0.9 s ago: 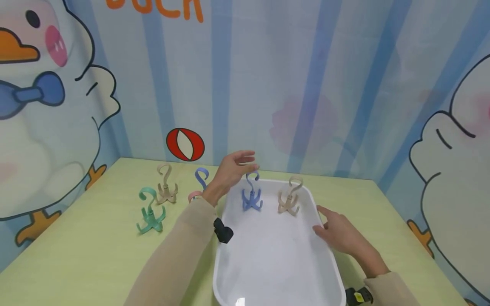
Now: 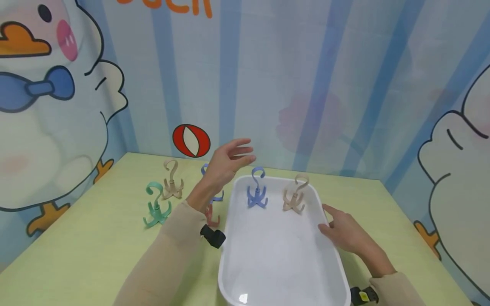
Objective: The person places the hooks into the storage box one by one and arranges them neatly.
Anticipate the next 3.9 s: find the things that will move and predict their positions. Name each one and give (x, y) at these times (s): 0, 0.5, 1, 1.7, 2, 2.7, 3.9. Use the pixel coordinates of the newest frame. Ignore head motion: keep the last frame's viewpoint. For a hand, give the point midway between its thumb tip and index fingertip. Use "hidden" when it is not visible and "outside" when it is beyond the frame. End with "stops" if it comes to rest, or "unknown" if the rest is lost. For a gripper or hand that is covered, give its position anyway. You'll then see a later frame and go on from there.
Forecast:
left hand: (252, 150) (242, 157) (234, 162) (226, 165) (220, 169) (212, 184) (213, 192)

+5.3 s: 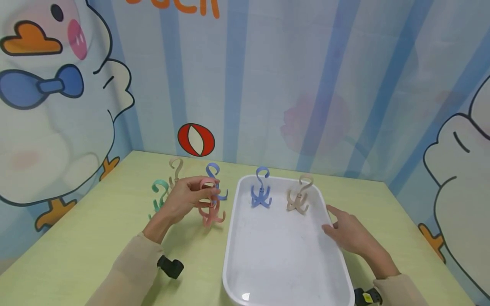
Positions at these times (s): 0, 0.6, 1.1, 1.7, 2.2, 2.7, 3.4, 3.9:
pink plastic hook: (211, 206) (212, 202) (217, 197) (225, 196) (234, 195) (240, 193) (251, 194) (257, 196)
left hand: (219, 185) (220, 181) (223, 176) (232, 174) (241, 173) (248, 173) (258, 176) (265, 178)

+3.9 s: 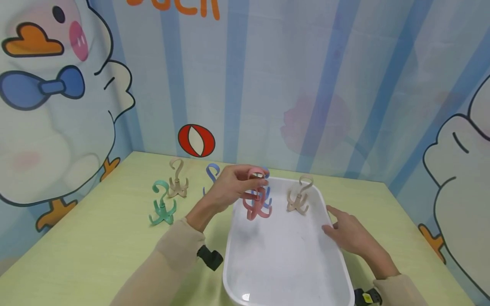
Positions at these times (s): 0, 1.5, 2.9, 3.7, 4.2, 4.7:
pink plastic hook: (257, 196) (274, 202) (292, 210) (299, 214) (304, 218) (304, 221)
left hand: (265, 178) (283, 183) (299, 191) (307, 197) (311, 201) (313, 204)

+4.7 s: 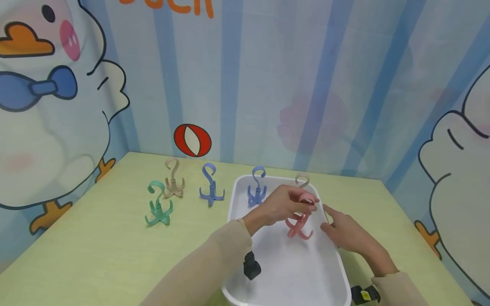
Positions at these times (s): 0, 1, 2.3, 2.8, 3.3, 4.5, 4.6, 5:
left hand: (309, 203) (310, 206) (311, 205) (310, 205) (307, 199) (289, 185) (287, 184) (274, 179)

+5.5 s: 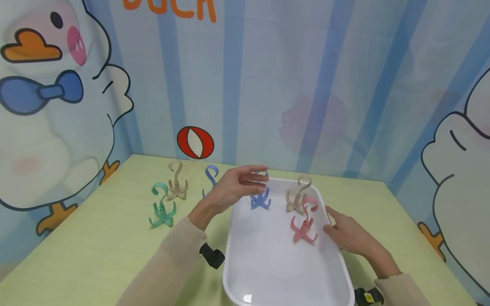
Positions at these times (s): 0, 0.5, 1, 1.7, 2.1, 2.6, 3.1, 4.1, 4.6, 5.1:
left hand: (264, 178) (251, 177) (239, 177) (217, 174) (206, 169) (190, 161) (177, 160) (174, 183) (175, 187) (175, 188)

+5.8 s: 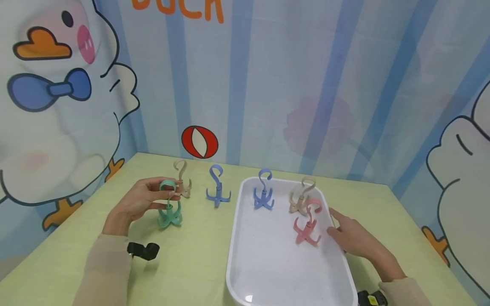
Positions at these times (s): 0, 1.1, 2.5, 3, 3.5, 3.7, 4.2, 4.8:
green plastic hook: (169, 207) (177, 202) (204, 193) (219, 192) (235, 198) (241, 199) (252, 204) (258, 209)
left hand: (183, 185) (188, 180) (215, 172) (229, 175) (245, 179) (251, 181) (263, 187) (270, 193)

